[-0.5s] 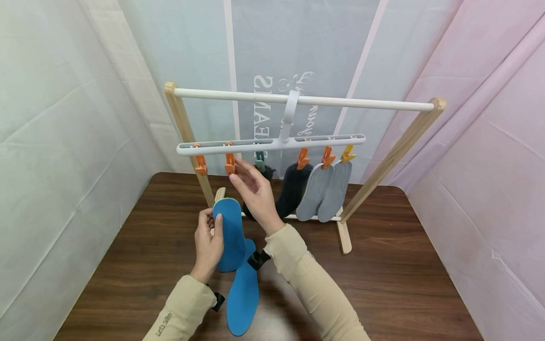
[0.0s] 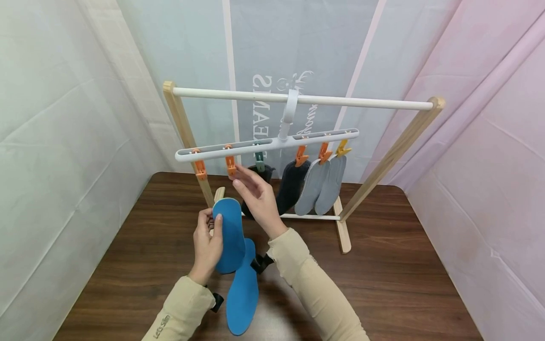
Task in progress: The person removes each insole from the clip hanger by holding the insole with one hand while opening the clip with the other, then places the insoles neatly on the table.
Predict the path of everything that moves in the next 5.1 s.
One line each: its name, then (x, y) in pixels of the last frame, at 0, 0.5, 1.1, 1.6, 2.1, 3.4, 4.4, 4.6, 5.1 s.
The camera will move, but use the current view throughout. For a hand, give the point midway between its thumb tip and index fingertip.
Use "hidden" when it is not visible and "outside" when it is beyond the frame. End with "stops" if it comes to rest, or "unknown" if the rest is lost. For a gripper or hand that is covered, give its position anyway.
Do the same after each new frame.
blue insole: (230, 236) (233, 241) (238, 253) (241, 258) (247, 271) (245, 280) stops
left hand: (221, 214) (224, 216) (231, 220) (232, 220) (234, 231) (233, 241) (237, 245) stops
right hand: (240, 177) (244, 182) (252, 185) (255, 186) (257, 188) (258, 192) stops

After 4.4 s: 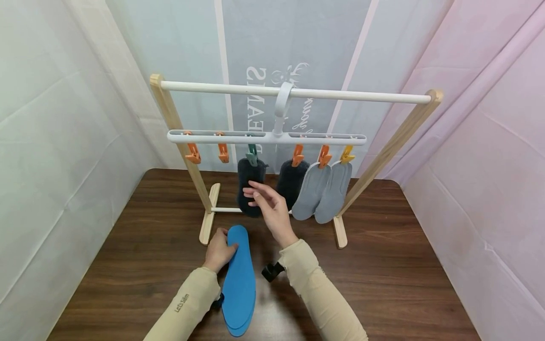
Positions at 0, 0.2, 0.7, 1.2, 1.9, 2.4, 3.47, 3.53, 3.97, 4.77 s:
left hand: (233, 240) (234, 242) (236, 238) (235, 237) (238, 223) (241, 211) (243, 199) stops
right hand: (254, 188) (255, 189) (255, 189) (258, 188) (264, 183) (266, 184) (273, 176) (274, 175) (273, 167) (256, 155)

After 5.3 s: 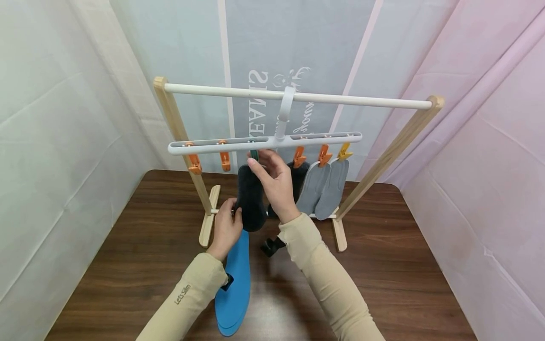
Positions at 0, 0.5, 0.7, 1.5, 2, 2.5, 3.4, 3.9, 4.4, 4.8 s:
black fleece insole: (251, 197) (252, 200) (252, 202) (256, 213) (256, 213) (255, 215) (254, 227) (256, 239) (262, 252) (265, 256)
left hand: (244, 206) (245, 209) (246, 213) (248, 225) (247, 227) (247, 227) (248, 236) (251, 245) (258, 252) (260, 257)
right hand: (256, 156) (259, 158) (256, 154) (255, 153) (256, 153) (255, 153) (256, 163) (262, 170) (267, 171) (269, 172)

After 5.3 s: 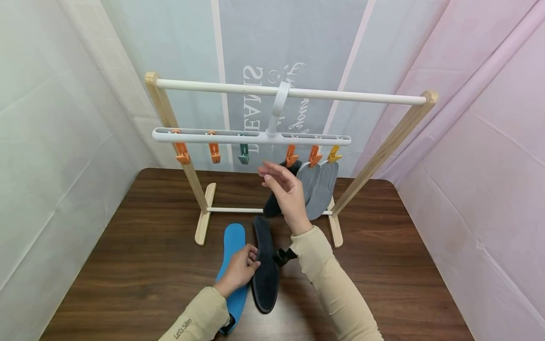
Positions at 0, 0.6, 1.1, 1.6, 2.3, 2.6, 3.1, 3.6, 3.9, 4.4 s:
left hand: (262, 261) (263, 263) (263, 266) (263, 266) (263, 261) (265, 259) (267, 244) (268, 237) (266, 229) (268, 215)
right hand: (268, 170) (273, 170) (275, 171) (279, 170) (287, 169) (290, 168) (294, 168) (297, 168) stops

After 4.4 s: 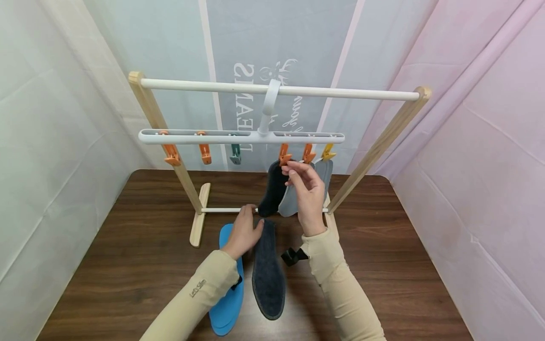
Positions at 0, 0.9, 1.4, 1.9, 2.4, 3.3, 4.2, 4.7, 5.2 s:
black fleece insole: (273, 189) (275, 189) (276, 191) (276, 192) (276, 194) (275, 197) (275, 200) (274, 203) (274, 210)
left hand: (263, 215) (269, 203) (271, 202) (271, 205) (270, 205) (271, 207) (268, 210) (268, 214) (268, 222)
right hand: (293, 167) (296, 166) (297, 166) (300, 161) (294, 156) (289, 152) stops

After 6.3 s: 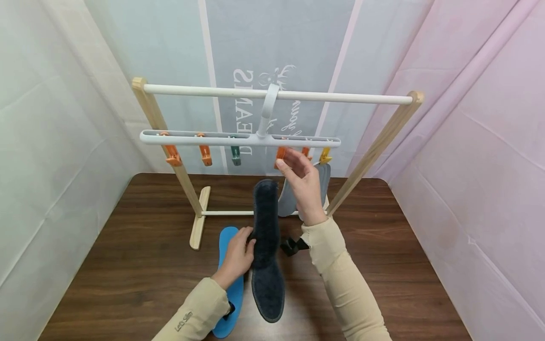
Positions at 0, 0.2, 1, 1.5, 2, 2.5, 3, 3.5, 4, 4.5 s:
black fleece insole: (266, 224) (264, 226) (260, 230) (262, 234) (263, 240) (266, 256) (267, 265) (268, 269) stops
left hand: (258, 237) (257, 238) (255, 244) (256, 250) (256, 253) (259, 265) (263, 270) (262, 275) stops
right hand: (285, 155) (286, 155) (285, 159) (287, 163) (288, 167) (288, 170) (289, 171) (288, 173) (289, 174) (293, 174)

